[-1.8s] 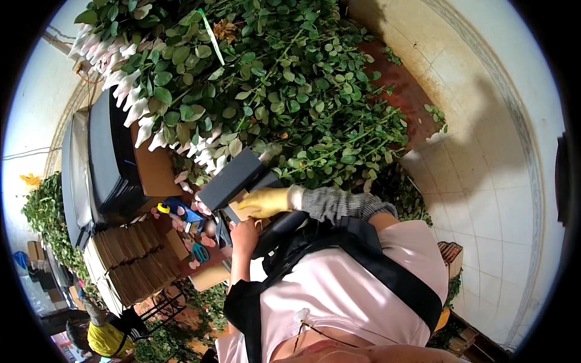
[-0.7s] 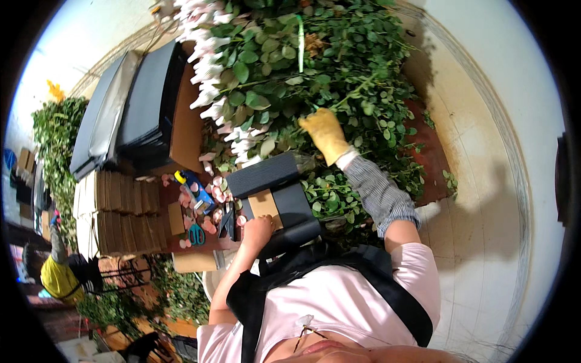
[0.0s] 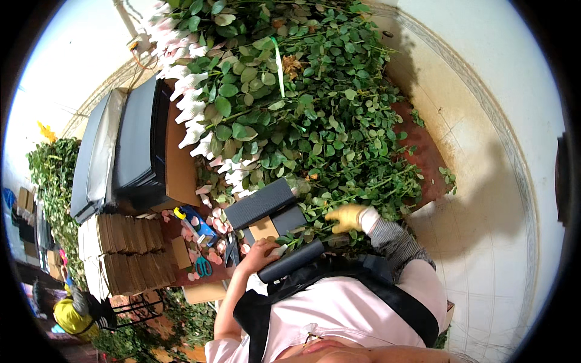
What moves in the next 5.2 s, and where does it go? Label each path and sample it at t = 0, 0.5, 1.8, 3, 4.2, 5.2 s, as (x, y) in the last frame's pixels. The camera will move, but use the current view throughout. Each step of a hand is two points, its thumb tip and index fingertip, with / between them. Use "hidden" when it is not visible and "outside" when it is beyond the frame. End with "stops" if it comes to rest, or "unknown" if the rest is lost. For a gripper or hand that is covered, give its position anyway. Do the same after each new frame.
long-stemmed pink rose: hidden (281, 112) (278, 132) (318, 223) (318, 223) hidden
long-stemmed pink rose: hidden hidden hidden hidden (314, 166) (305, 151)
white mesh bud sleeve: hidden (202, 147) (206, 178) hidden (272, 242) hidden
left hand: (278, 259)/(279, 246) (279, 253)/(277, 246) (284, 250)/(281, 243) (275, 258)/(273, 237) (267, 249)/(270, 235) (268, 251)/(271, 236)
right hand: (333, 229)/(322, 214) (288, 122)/(286, 116) (304, 117)/(294, 109) (323, 188)/(315, 174) (321, 168)/(314, 164) (316, 151)/(311, 152)

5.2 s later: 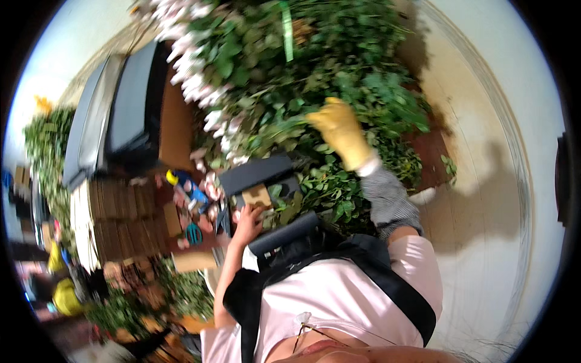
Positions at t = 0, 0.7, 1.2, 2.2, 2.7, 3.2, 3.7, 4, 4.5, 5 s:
long-stemmed pink rose: (307, 119) (325, 194) (308, 193) stops
long-stemmed pink rose: hidden hidden hidden hidden hidden hidden hidden (305, 96) (308, 162) (308, 188)
right hand: (318, 120)/(312, 121) (341, 191)/(339, 189) (291, 91)/(286, 76) (310, 129)/(306, 117) (309, 84)/(308, 74) (312, 97)/(310, 87) (302, 79)/(301, 75) (311, 99)/(310, 99) (330, 152)/(324, 153) (325, 185)/(320, 182)

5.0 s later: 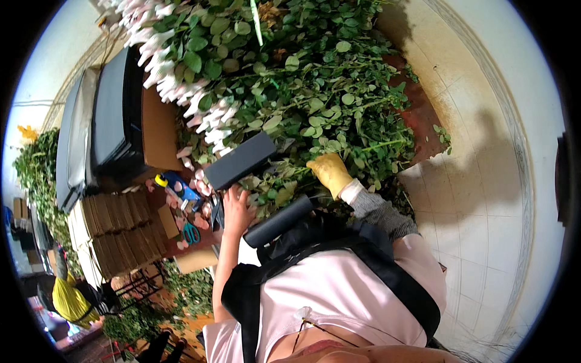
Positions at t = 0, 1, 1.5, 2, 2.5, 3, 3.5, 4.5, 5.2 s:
long-stemmed pink rose: hidden (293, 75) (303, 164) (296, 163) (289, 163) (281, 162) stops
white mesh bud sleeve: hidden hidden hidden hidden (242, 192) (242, 192) (242, 192) (232, 206) hidden
white mesh bud sleeve: hidden (205, 96) (237, 182) (240, 184) (240, 184) (240, 184) (240, 184) (240, 184) (208, 261)
left hand: (252, 209)/(248, 192) (261, 206)/(252, 191) (257, 207)/(249, 191) (247, 209)/(240, 190) (253, 214)/(250, 220) (247, 208)/(247, 213) (229, 210)/(231, 214) (224, 203)/(227, 205) (220, 257)/(209, 261)
right hand: (316, 167)/(311, 165) (322, 72)/(312, 67) (331, 156)/(323, 153) (323, 156)/(320, 144) (277, 207)/(278, 200) (274, 201)/(274, 195) (266, 196)/(266, 188) (267, 183)/(270, 179) (264, 184)/(271, 180)

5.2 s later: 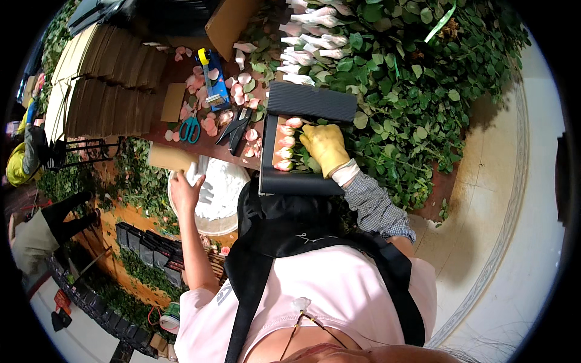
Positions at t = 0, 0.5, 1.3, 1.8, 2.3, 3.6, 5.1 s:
long-stemmed pink rose: (333, 138) (341, 143) (340, 149) (337, 150) hidden hidden hidden
long-stemmed pink rose: hidden hidden hidden hidden hidden (462, 9) (353, 147)
white mesh bud sleeve: hidden hidden hidden hidden hidden outside (284, 128)
left hand: (203, 173)/(187, 170) (296, 145)/(290, 127) (297, 143)/(293, 134) (296, 139)/(290, 135) (231, 180)/(226, 174) (232, 169)/(228, 163) (261, 118)/(268, 119)
right hand: (302, 135)/(310, 135) (307, 136)/(314, 138) (308, 141)/(309, 136) (305, 137)/(308, 133) (347, 137)/(343, 116) (476, 42)/(476, 42) (402, 165)/(394, 152)

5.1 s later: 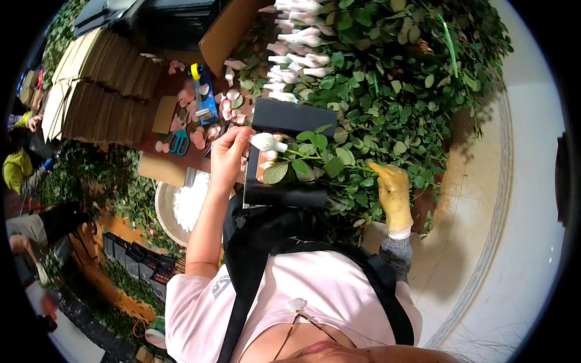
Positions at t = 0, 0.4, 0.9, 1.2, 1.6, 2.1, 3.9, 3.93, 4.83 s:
long-stemmed pink rose: (331, 161) (333, 167) (322, 168) (356, 149) (329, 165) (318, 161) hidden hidden hidden
left hand: (245, 133)/(252, 134) (218, 180)/(203, 160) (276, 170)/(275, 142) (257, 160)/(246, 140) (276, 165)/(270, 151) (259, 160)/(255, 150) (295, 189)/(281, 181) (297, 192)/(281, 183) (288, 178)/(280, 171)
right hand: (381, 178)/(372, 165) (378, 185)/(374, 172) (353, 186)/(351, 171) (396, 190)/(392, 172) (356, 192)/(361, 172) (277, 154)/(285, 149) (287, 153)/(288, 145) (286, 155)/(287, 148) (282, 151)/(284, 145)

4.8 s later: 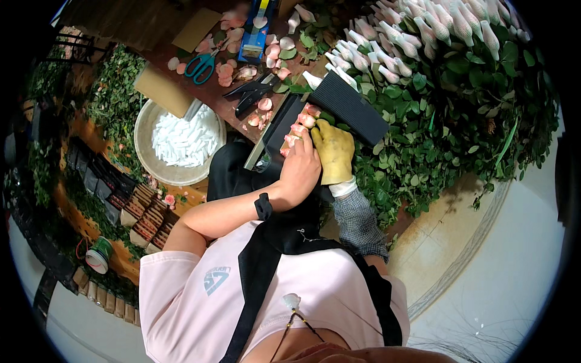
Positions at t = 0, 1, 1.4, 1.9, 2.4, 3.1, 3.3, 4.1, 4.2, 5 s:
black corrugated wrapping sheet: (322, 142) (323, 157) (344, 170) (313, 141) (312, 141) (304, 135) (297, 128) (323, 140) stops
small brown cardboard piece: (196, 29) (196, 29) (196, 29) (196, 29) (184, 19) (289, 122) (293, 118) (294, 123) (308, 119) (303, 115)
long-stemmed pink rose: hidden hidden hidden hidden hidden hidden hidden (383, 156) (360, 180) (329, 180)
white mesh bud sleeve: hidden hidden hidden hidden hidden hidden hidden (326, 99) (297, 141) (281, 144)
left hand: (308, 159)/(302, 148) (287, 134)/(305, 122) (290, 137)/(311, 122) (202, 62)/(207, 59) (191, 32)/(161, 19) (293, 119)/(275, 110) (293, 154)/(292, 128) (297, 162)/(291, 131) (311, 131)/(303, 126) (277, 150)/(291, 145)
right hand: (314, 129)/(318, 124) (314, 211)/(307, 190) (374, 254)/(370, 197) (304, 146)/(314, 113) (303, 140)/(311, 111) (300, 132)/(307, 116) (285, 131)/(297, 112) (406, 188)/(405, 177) (386, 201)/(384, 193) (343, 198)/(360, 187)

